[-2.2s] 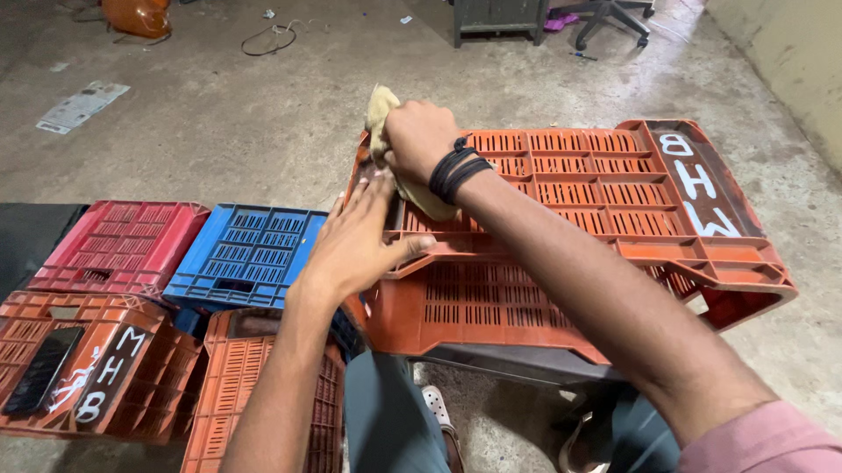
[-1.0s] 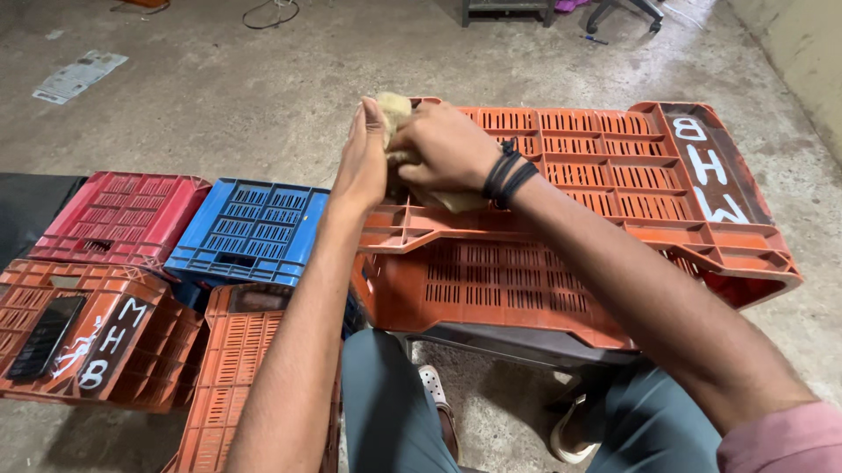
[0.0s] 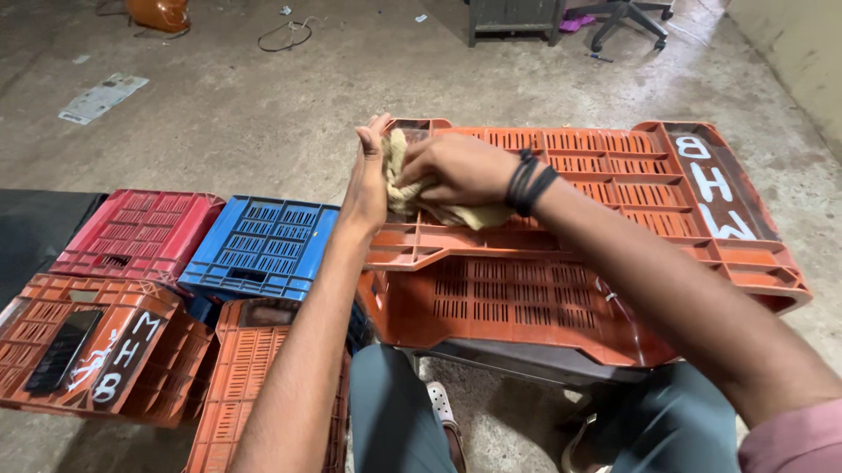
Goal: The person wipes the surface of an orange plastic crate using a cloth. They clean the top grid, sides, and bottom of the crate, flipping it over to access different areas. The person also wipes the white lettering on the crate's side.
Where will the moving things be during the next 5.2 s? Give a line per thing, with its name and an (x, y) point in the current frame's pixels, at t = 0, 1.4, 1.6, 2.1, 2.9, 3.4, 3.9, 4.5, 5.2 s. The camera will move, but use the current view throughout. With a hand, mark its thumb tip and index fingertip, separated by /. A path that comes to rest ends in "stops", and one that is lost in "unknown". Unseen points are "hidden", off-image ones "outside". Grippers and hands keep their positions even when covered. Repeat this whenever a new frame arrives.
beige cleaning cloth: (414, 191) (445, 131) (470, 156) (452, 194) (449, 174) (468, 142) (485, 153) (530, 198) (434, 117)
orange plastic crate with white lettering: (574, 239) (576, 238) (573, 240) (574, 238) (572, 222) (575, 227) (571, 228) (576, 231) (566, 238)
left hand: (358, 132)/(385, 113) (385, 132)/(379, 113) (398, 134)/(384, 116) (412, 142)/(392, 116) (407, 172)/(390, 135) (422, 186)/(410, 145) (418, 179)/(418, 149) (380, 122)/(390, 116) (367, 123)/(385, 112)
right hand: (419, 197)/(399, 187) (443, 121)/(442, 112) (458, 139)/(450, 125) (456, 205)/(443, 186) (467, 205)/(452, 200) (471, 120)/(464, 102) (490, 166)/(474, 140) (543, 183)/(523, 159) (418, 163)/(412, 147)

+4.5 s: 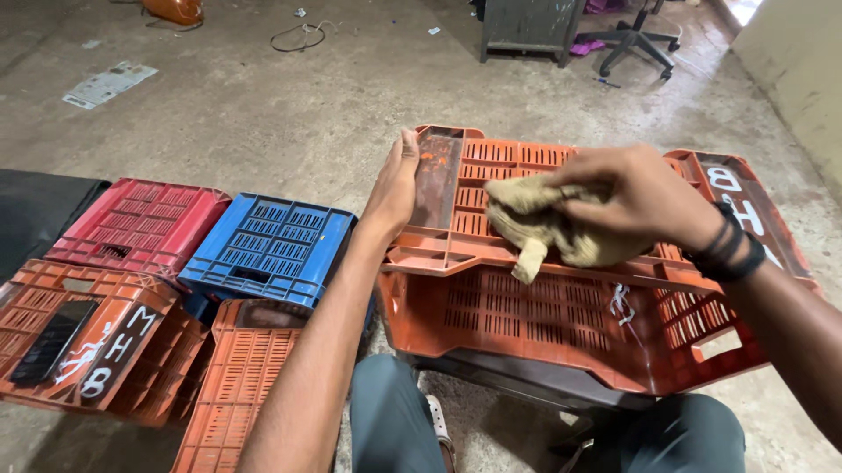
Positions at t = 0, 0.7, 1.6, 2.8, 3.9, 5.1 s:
beige cleaning cloth: (553, 221) (455, 131) (445, 182) (450, 116) (486, 126) (536, 197)
left hand: (404, 133)/(411, 127) (391, 133)/(407, 123) (395, 137)/(409, 125) (444, 161)/(427, 120) (447, 160)/(418, 133) (410, 187)/(407, 179)
right hand: (567, 207)/(548, 181) (436, 176)/(431, 160) (469, 230)/(450, 227) (466, 147)/(454, 147) (509, 134)/(481, 126) (551, 264)/(519, 240)

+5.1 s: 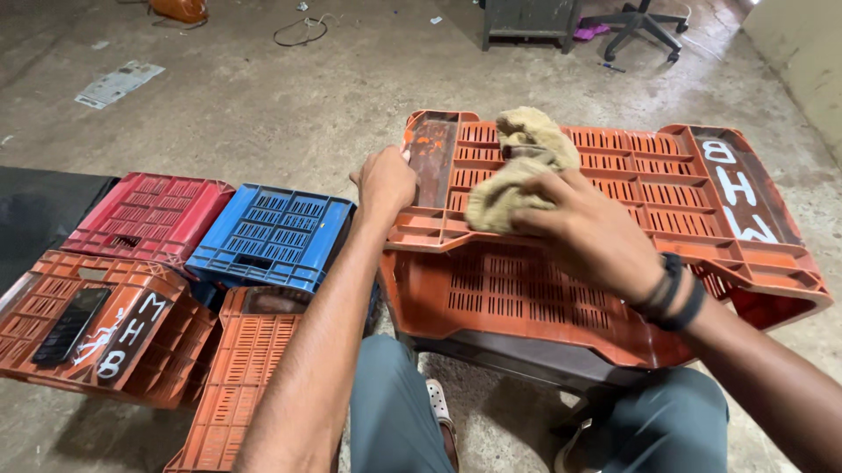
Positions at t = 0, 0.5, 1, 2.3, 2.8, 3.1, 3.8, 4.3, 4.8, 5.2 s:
beige cleaning cloth: (524, 171) (512, 167) (561, 175) (512, 174) (539, 176) (584, 182) (609, 188) (541, 150) (560, 160) (575, 139)
orange plastic crate with white lettering: (592, 239) (594, 237) (595, 238) (570, 250) (564, 244) stops
left hand: (406, 168)/(403, 161) (408, 168)/(405, 160) (403, 159)/(404, 150) (465, 152)/(456, 135) (454, 158)/(436, 118) (455, 160)/(434, 125) (480, 179)/(489, 151) (474, 179)/(485, 146) (469, 171)/(470, 135) (471, 172)/(464, 138)
right hand: (540, 236)/(507, 213) (548, 228)/(497, 220) (605, 272)/(578, 226) (544, 248)/(504, 226) (584, 241)/(554, 229) (644, 272)/(613, 242) (673, 268)/(644, 240) (523, 207)/(500, 174) (584, 224)/(571, 200) (585, 188)/(573, 149)

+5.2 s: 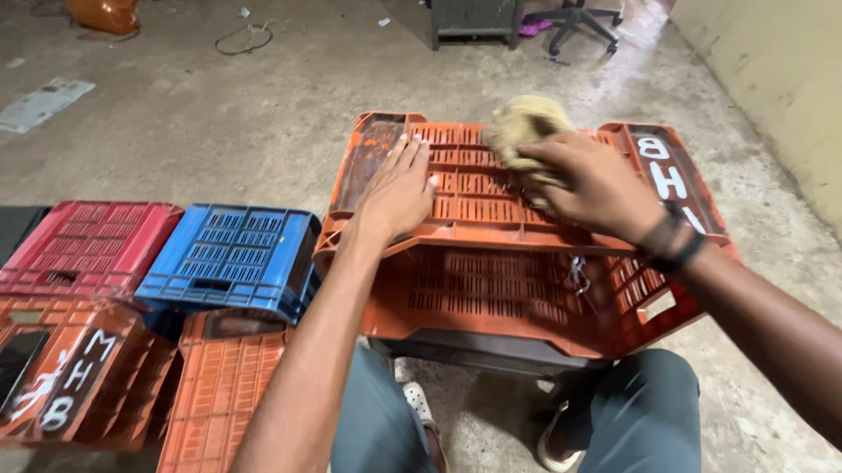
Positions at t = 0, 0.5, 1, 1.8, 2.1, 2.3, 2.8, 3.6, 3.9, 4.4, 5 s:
beige cleaning cloth: (526, 138) (475, 158) (498, 194) (447, 118) (453, 128) (492, 141) (496, 143) (540, 171) (527, 191) (460, 184) (588, 199)
left hand: (431, 177)/(421, 143) (428, 181)/(418, 142) (420, 183)/(417, 141) (429, 187)/(417, 146) (429, 185)/(413, 144) (429, 184)/(412, 143) (429, 182)/(412, 141) (430, 182)/(413, 142) (426, 182)/(414, 143) (409, 138)/(414, 141) (456, 189)/(433, 144)
right hand: (540, 184)/(525, 147) (463, 199)/(454, 135) (519, 227)/(487, 181) (435, 136)/(430, 101) (452, 150)/(448, 125) (490, 168)/(495, 145) (484, 163)/(491, 135) (545, 200)/(527, 164) (522, 223)/(505, 180) (455, 220)/(434, 175) (576, 229)/(564, 183)

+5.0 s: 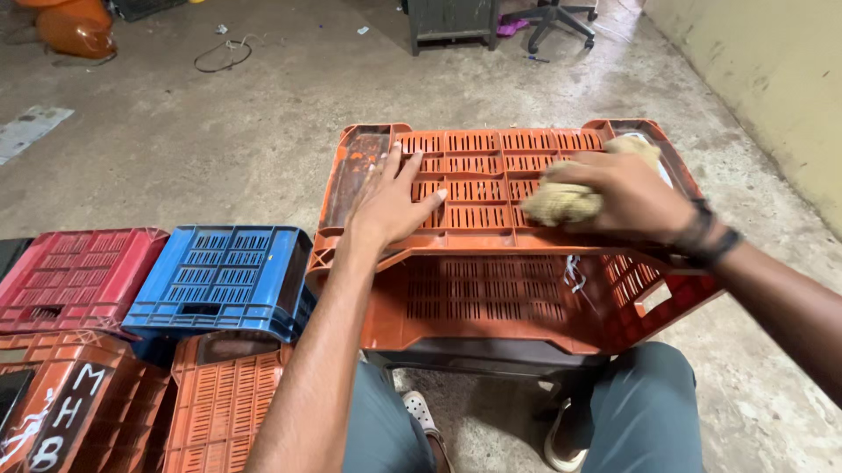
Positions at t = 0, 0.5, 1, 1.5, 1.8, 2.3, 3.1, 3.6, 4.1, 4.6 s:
beige cleaning cloth: (572, 197) (491, 166) (587, 184) (513, 181) (554, 172) (550, 181) (551, 151) (529, 149) (534, 137) (602, 117)
orange plastic crate with white lettering: (513, 239) (520, 234) (524, 235) (522, 234) (521, 231) (525, 229) (524, 228) (520, 229) (518, 229) (530, 228)
left hand: (441, 194)/(416, 150) (445, 197)/(425, 159) (446, 196)/(421, 159) (444, 199)/(422, 163) stops
right hand: (562, 227)/(547, 183) (471, 198)/(460, 150) (590, 221)/(578, 173) (503, 200)/(479, 161) (561, 198)/(542, 148) (546, 203)/(528, 167) (528, 154)/(544, 130) (506, 158)/(511, 132) (502, 132)/(508, 106) (577, 114)/(597, 93)

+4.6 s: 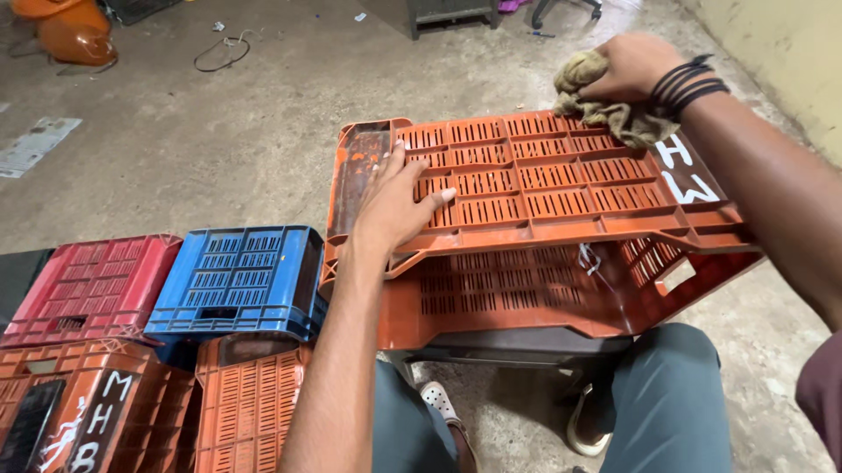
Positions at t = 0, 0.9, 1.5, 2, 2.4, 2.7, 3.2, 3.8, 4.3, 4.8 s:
beige cleaning cloth: (603, 100) (568, 115) (519, 127) (539, 128) (504, 130) (472, 139) (605, 121) (539, 156) (577, 176) (640, 109)
orange plastic crate with white lettering: (533, 221) (531, 226) (523, 228) (516, 234) (519, 232) (515, 228) (524, 232) (507, 229) (497, 240) (500, 232)
left hand: (449, 197)/(423, 162) (444, 199)/(418, 164) (446, 192)/(416, 173) (463, 156)/(433, 129) (460, 166)/(436, 133) (449, 176)/(429, 144) (462, 171)/(435, 128) (454, 172)/(448, 137) (452, 178)/(453, 141) (458, 173)/(453, 138)
right hand: (576, 98)/(595, 75) (551, 115)/(563, 96) (491, 151)/(498, 113) (534, 140)/(537, 97) (488, 134)/(481, 100) (470, 157)/(456, 121) (610, 129)/(596, 89) (556, 178)/(542, 133) (591, 199)/(583, 153) (634, 127)/(648, 78)

